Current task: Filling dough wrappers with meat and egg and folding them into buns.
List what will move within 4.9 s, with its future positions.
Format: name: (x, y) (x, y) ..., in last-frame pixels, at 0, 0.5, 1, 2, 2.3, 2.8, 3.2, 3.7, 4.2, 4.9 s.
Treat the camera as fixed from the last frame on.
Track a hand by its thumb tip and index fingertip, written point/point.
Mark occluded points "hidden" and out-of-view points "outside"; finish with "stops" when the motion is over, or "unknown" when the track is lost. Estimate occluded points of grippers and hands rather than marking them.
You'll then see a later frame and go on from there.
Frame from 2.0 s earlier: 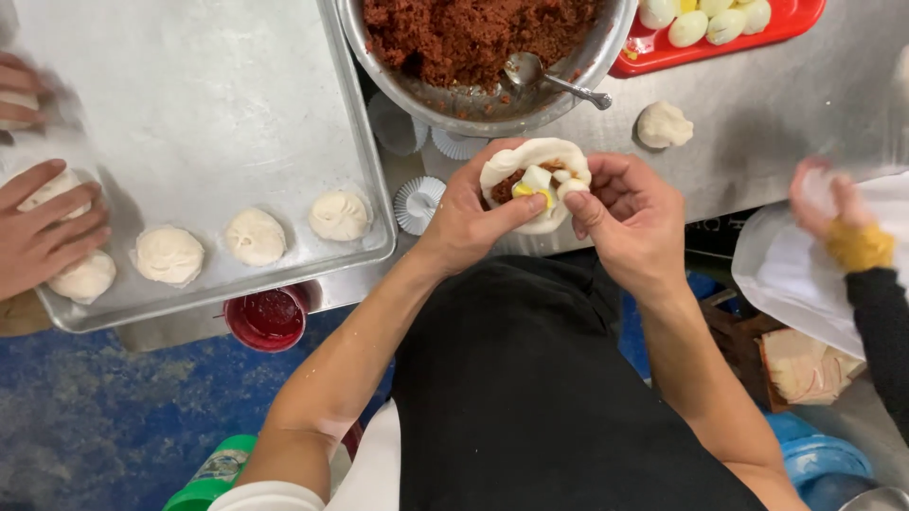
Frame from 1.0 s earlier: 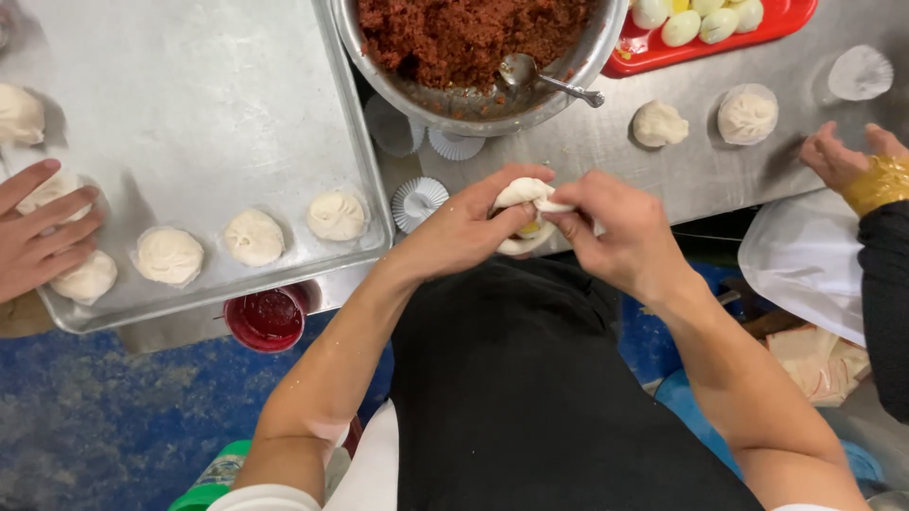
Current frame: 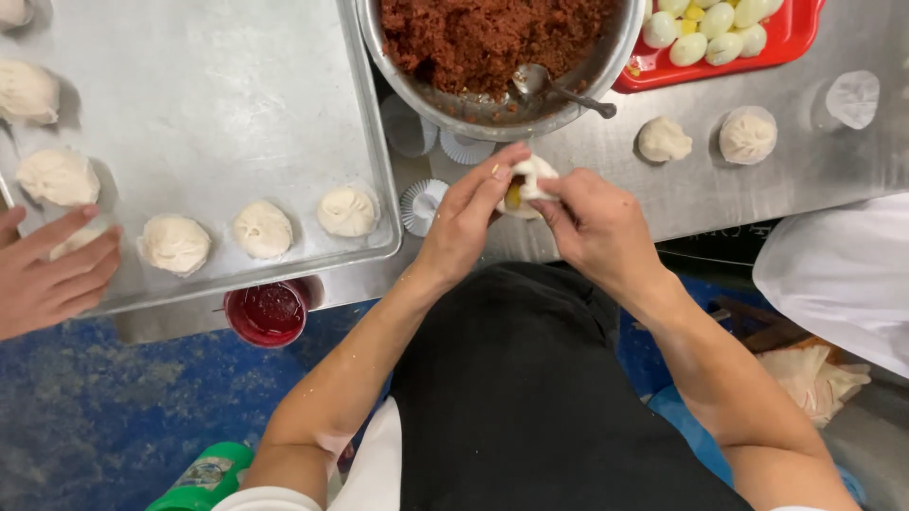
filled white dough bun: (528, 186) (526, 182) (511, 190) (524, 170) (525, 178) (518, 185) (501, 188) (489, 184) (465, 143) (534, 192)
white fluted paper liner: hidden hidden hidden hidden hidden hidden hidden (449, 144) (449, 144) (534, 184)
left hand: (503, 175)/(527, 153) (490, 161)/(518, 155) (477, 194)/(512, 154) (458, 132)/(516, 125) (486, 137)/(546, 137) (490, 153)/(537, 143) (462, 156)/(519, 147) (339, 143)/(346, 100) (405, 164)/(436, 154) (424, 158)/(465, 145)
right hand: (537, 206)/(543, 176) (532, 200)/(541, 176) (538, 203)/(539, 174) (554, 186)/(556, 173) (552, 191)/(558, 172) (540, 197)/(543, 178) (526, 200)/(526, 183) (480, 215)/(483, 157) (469, 159)/(467, 126) (535, 206)/(569, 156)

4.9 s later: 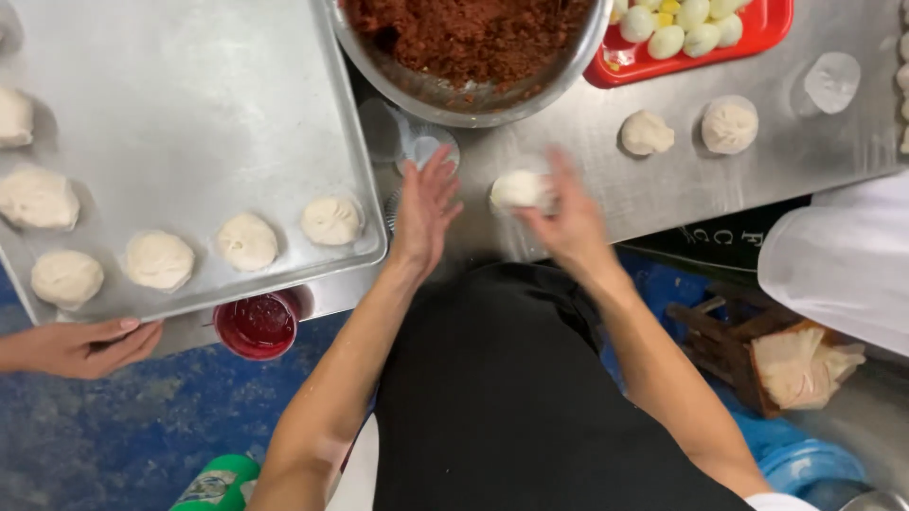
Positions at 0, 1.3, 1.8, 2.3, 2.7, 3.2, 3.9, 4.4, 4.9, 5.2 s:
filled white dough bun: (520, 193) hidden (607, 204) stops
white dough piece for a bun: (648, 133) (560, 182) (480, 252) (452, 255) (432, 273) (457, 223) (455, 221) (455, 222) (462, 233) (465, 209)
white fluted paper liner: (517, 187) hidden (608, 204) stops
left hand: (407, 164)/(449, 149) (412, 165)/(472, 143) (403, 137)/(509, 62) (387, 149)/(423, 85) (461, 281)/(454, 278) (469, 233)/(477, 231) (467, 230)/(478, 228) (467, 229)/(478, 231) (465, 226)/(480, 215) (460, 207)/(473, 181)
right hand: (520, 208)/(552, 156) (583, 181)/(577, 163) (439, 182)/(501, 65) (470, 236)/(475, 198) (452, 267)/(448, 245) (470, 244)/(467, 219) (467, 240)/(464, 212) (468, 240)/(464, 212) (478, 231)/(474, 208) (508, 203)/(508, 193)

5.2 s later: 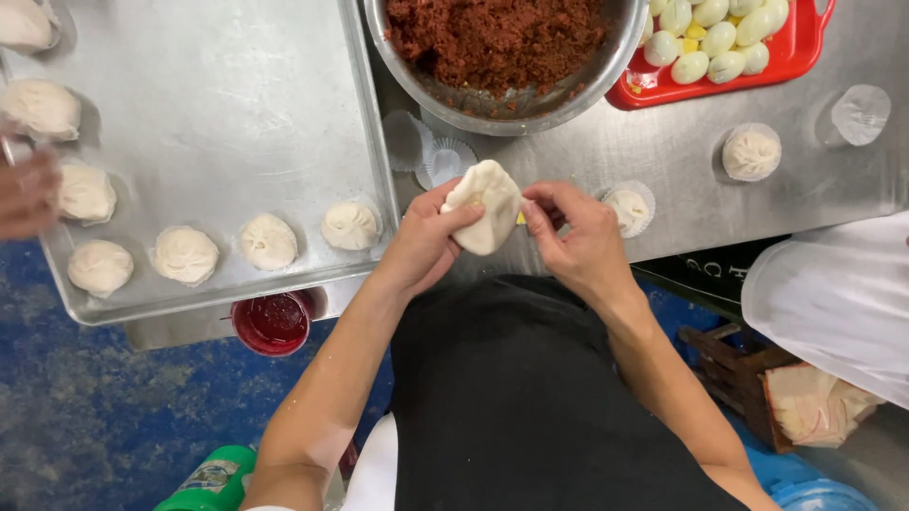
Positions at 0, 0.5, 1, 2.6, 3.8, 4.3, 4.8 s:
white dough piece for a bun: (483, 207) (480, 206) (472, 197) (423, 177) (440, 152) (470, 99) (392, 123)
metal spoon: hidden hidden hidden hidden hidden (484, 98) (465, 65)
left hand: (477, 205)/(491, 180) (476, 207)/(488, 178) (466, 190)/(485, 181) (411, 169)/(422, 155) (434, 144)/(443, 129) (433, 84)/(463, 73) (382, 99)/(387, 82)
right hand: (526, 203)/(526, 194) (499, 217)/(499, 200) (492, 211)/(493, 199) unknown

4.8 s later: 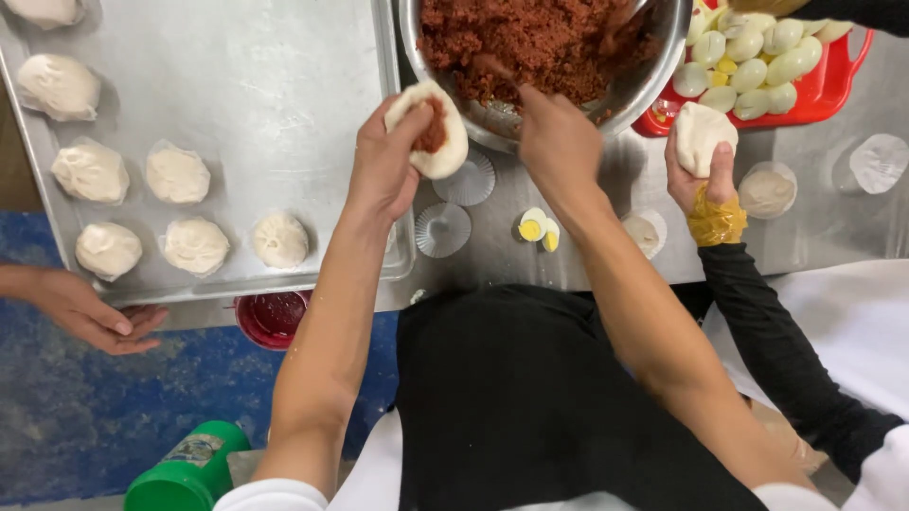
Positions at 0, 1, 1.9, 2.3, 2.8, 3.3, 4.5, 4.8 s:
white dough piece for a bun: (428, 129) (424, 98) (446, 113) (459, 139) (462, 145) (492, 198) (529, 219) (528, 205)
metal spoon: (504, 80) (534, 105) (534, 141) (531, 132) (563, 130) stops
boiled egg wedge: (551, 236) (551, 236) (551, 236) (551, 236) (551, 236) (553, 223) (535, 229) (528, 213)
left hand: (422, 106)/(426, 89) (403, 87)/(414, 65) (427, 97)/(441, 82) (460, 120)/(458, 107) (463, 126)/(465, 112) (487, 188)/(496, 171) (533, 227)/(543, 192) (535, 224)/(542, 178)
right hand: (529, 112)/(524, 95) (557, 137)/(556, 113) (549, 199)/(547, 166) (550, 186)/(549, 156) (575, 157)/(589, 121) (545, 230)/(556, 210) (568, 236)/(572, 211) (571, 215)/(578, 204)

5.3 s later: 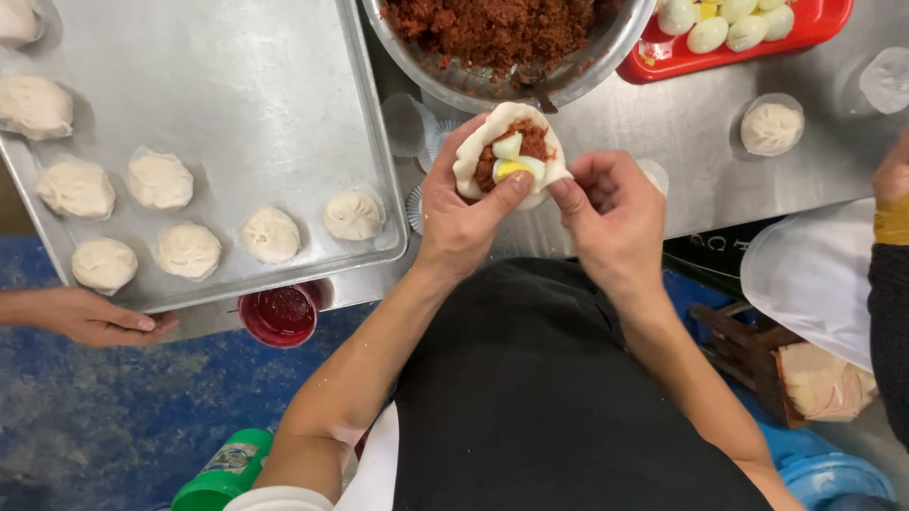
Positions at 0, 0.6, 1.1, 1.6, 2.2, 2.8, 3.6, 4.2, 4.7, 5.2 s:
white dough piece for a bun: (510, 155) (527, 163) (537, 190) (532, 198) (522, 175) (515, 175) (504, 194) (510, 153) (508, 168) (490, 198)
boiled egg wedge: (517, 170) (527, 180) (531, 193) (524, 189) (518, 186) hidden hidden hidden hidden hidden
left hand: (526, 178)/(500, 117) (540, 194)/(531, 126) (540, 199)/(548, 158) (544, 202)/(560, 168) (510, 198)/(505, 128) (488, 173)/(493, 133) (436, 163)/(508, 157) (430, 140)/(502, 127) (450, 146)/(516, 140) (444, 181)/(492, 176)
right hand: (557, 178)/(564, 167) (558, 182)/(573, 170) (566, 196)/(583, 173) (562, 204)/(569, 186) (539, 204)/(544, 184) (520, 194)/(522, 176) (532, 209)/(533, 172) (537, 170)/(548, 145) (532, 173)/(541, 152) (509, 215)/(513, 193)

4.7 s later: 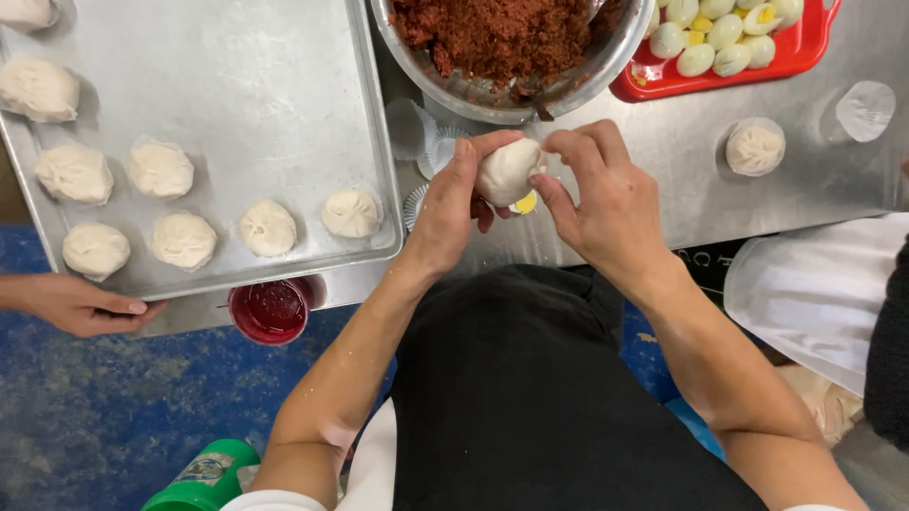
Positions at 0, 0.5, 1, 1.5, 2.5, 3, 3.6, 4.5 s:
filled white dough bun: (625, 197) (625, 197) (625, 197) (625, 197) (625, 197) (625, 197) (625, 197) (641, 261)
white dough piece for a bun: (510, 170) (490, 201) (451, 154) (473, 189) (358, 190) (306, 133) stops
pleated bun in paper liner: (754, 148) (754, 148) (754, 148) (754, 148) (754, 148) (754, 148) (754, 148) (695, 206)
white fluted paper liner: (629, 195) (629, 195) (629, 195) (629, 195) (629, 195) (629, 195) (629, 195) (643, 263)
white fluted paper liner: hidden (439, 150) (439, 150) (461, 195) (359, 194) (310, 132) stops
pleated white bun: hidden hidden hidden hidden (206, 66) (226, 142) hidden hidden
left hand: (458, 143)/(521, 141) (447, 180)/(494, 178) (425, 199)/(432, 187) (415, 164)/(457, 149) (212, 58)/(239, 66) (194, 124)/(216, 115) (225, 111)/(216, 63) (647, 277)/(626, 271)
right hand: (536, 173)/(546, 153) (511, 216)/(516, 194) (455, 178)/(446, 139) (455, 203)/(455, 162) (336, 223)/(329, 161) (308, 175)/(270, 105) (668, 189)/(699, 171) (674, 209)/(719, 197)

